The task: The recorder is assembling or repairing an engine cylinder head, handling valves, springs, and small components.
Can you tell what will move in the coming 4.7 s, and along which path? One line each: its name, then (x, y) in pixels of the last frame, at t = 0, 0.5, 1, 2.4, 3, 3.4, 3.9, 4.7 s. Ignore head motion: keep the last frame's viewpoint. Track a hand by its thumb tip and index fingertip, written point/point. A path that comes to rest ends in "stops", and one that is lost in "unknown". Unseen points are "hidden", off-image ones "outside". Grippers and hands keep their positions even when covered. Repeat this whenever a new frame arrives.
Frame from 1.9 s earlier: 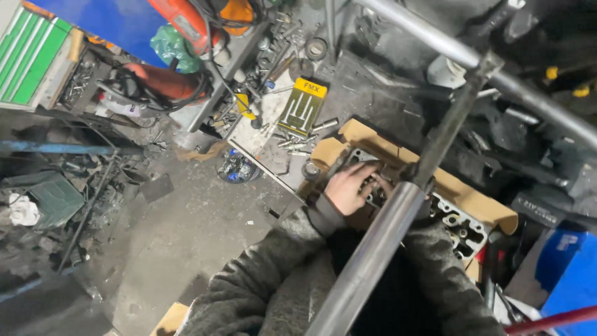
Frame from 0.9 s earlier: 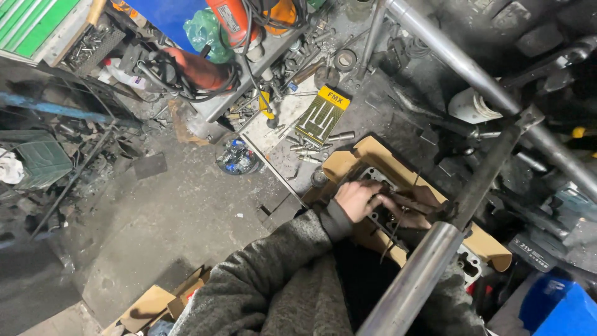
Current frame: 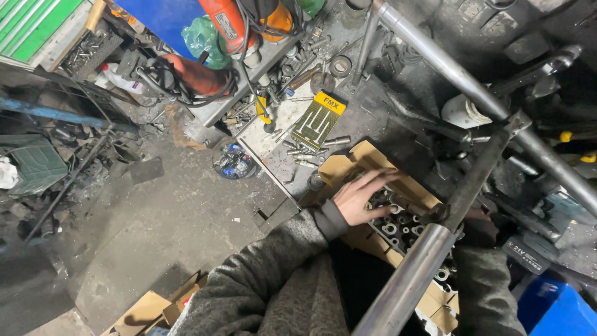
steel valve spring compressor lever: (437, 236) (437, 236) (439, 254) (429, 251) stops
left hand: (392, 211)/(393, 183) (389, 206)/(393, 189) (375, 214)/(384, 198) (359, 206)/(362, 203) (334, 178)/(346, 174) (309, 170)/(313, 170) (319, 170)/(316, 170) (318, 172)/(317, 171)
right hand: (458, 203)/(460, 192) (404, 205)/(412, 188) (386, 200)/(385, 207) (382, 220)/(389, 205) (381, 215)/(389, 201) (387, 232)/(385, 224) (383, 223)/(385, 209) (383, 225)/(385, 217)

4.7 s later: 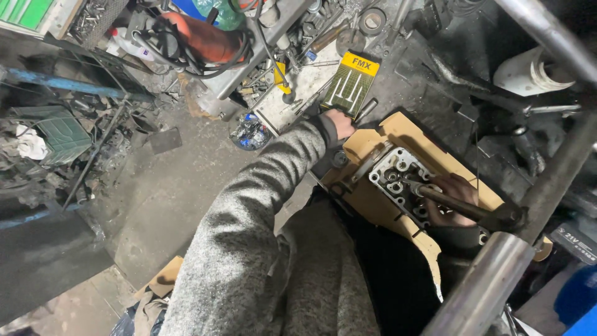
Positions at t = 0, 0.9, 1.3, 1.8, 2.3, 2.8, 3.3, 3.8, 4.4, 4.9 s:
steel valve spring compressor lever: (510, 247) (510, 247) (510, 247) (510, 247) (510, 247) (510, 247) (510, 247) (516, 240) (494, 238) (428, 224)
small round valve spring retainer: hidden (408, 195) (414, 196) (424, 186) (409, 171) (412, 175) (412, 173) (412, 171) (416, 173) hidden
left hand: (345, 134)/(345, 132) (391, 196)/(399, 187) (400, 198)/(404, 188) (387, 177)/(376, 160) (387, 166)/(378, 154) (384, 165)/(376, 157) (380, 173)/(372, 168) (406, 178)/(410, 166) (395, 177)/(410, 164) (402, 175)/(398, 157)
right hand: (427, 192)/(430, 183) (417, 207)/(424, 192) (416, 205)/(429, 193) (419, 193)/(431, 182) (408, 182)/(419, 170) (409, 185)/(419, 175) (410, 189)/(417, 174) (408, 178)/(420, 166) (437, 179)/(453, 169) (463, 162)/(483, 149)

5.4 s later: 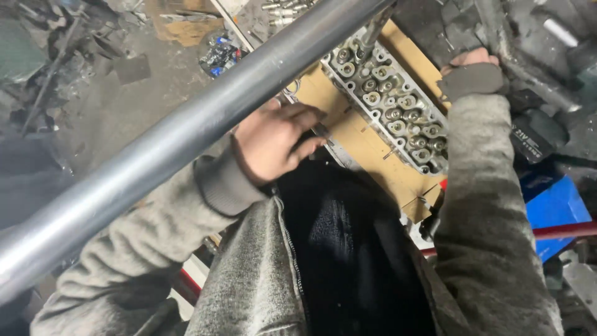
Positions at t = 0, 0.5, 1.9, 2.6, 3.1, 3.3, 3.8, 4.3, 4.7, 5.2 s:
steel valve spring compressor lever: (312, 33) (312, 33) outside (352, 50) outside outside (285, 35) stops
aluminium cylinder head: (390, 105) (390, 105) (390, 105) (390, 105) (390, 105) (390, 105) (390, 105) (390, 105) (366, 98) (367, 120)
open cardboard box: (378, 119) (378, 119) (378, 119) (378, 119) (378, 119) (378, 119) (378, 119) (378, 119) (369, 109) (369, 123)
thin metal pick rod: hidden hidden (437, 111) (418, 79) (408, 61) (388, 68) (395, 62) (402, 53) (387, 163) hidden
left hand: (323, 139)/(321, 115) (435, 122)/(454, 69) (389, 29)/outside (378, 10)/outside outside outside (324, 14)/(346, 8) (317, 38)/(337, 16) (292, 75)/(310, 15) (287, 77)/(298, 40)
right hand: (447, 69)/(456, 64) (510, 155)/(490, 162) (418, 87)/(418, 75) outside (360, 65)/(359, 51) (360, 74)/(362, 61) (354, 65)/(359, 49) (342, 62)/(358, 41) (390, 140)/(419, 118) (419, 175)/(443, 160)

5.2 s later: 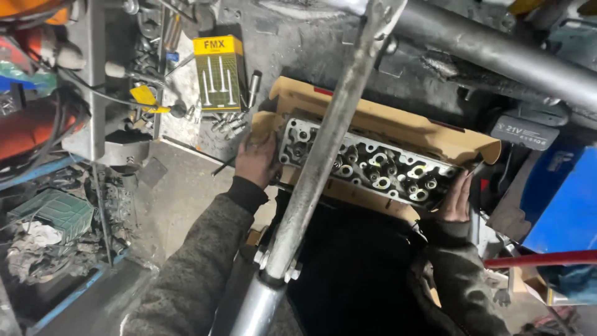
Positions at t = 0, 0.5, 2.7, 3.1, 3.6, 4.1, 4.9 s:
thin metal pick rod: hidden hidden hidden (418, 206) (378, 183) (382, 184) (388, 188)
left hand: (279, 161)/(272, 130) (276, 157)/(270, 125) outside (267, 155)/(293, 139) (286, 159)/(290, 139) (286, 159)/(303, 137) (298, 158)/(305, 138)
right hand: (448, 186)/(465, 168) (431, 189)/(465, 166) (457, 231)/(453, 219) (382, 182)/(384, 173) (348, 160)/(343, 151) (381, 150)/(369, 133) (353, 171)/(348, 160)

